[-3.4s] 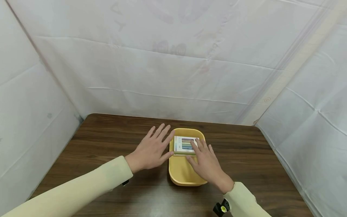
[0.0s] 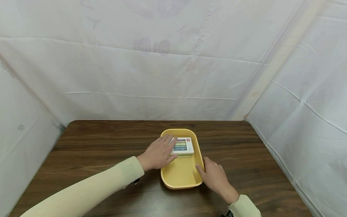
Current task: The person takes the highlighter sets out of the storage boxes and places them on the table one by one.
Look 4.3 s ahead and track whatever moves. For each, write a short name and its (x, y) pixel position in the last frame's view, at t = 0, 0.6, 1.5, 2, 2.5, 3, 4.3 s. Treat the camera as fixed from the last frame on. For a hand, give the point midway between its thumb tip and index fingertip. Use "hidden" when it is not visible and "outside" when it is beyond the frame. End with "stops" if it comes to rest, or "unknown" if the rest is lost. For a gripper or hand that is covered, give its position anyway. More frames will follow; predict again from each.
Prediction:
left hand: (173, 147) (172, 147) (175, 146) (176, 146) (178, 147) (181, 148) (183, 149)

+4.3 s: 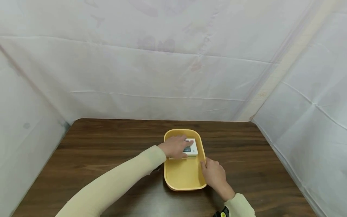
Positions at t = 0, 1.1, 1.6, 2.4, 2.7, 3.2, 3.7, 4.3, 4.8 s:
white box of highlighters: (183, 146) (183, 147) (182, 145) (182, 144) (182, 143) (181, 144) (179, 144) (177, 144) (175, 145)
left hand: (187, 150) (187, 150) (185, 147) (186, 147) (186, 147) (184, 147) (182, 147) (180, 146) (179, 147)

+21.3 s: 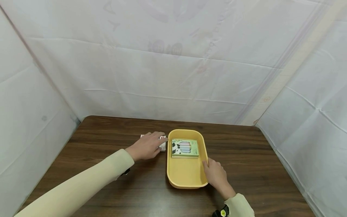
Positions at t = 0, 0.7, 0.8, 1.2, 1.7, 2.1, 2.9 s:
left hand: (161, 144) (166, 144) (167, 143) (169, 143) (174, 145) (176, 145) (180, 147)

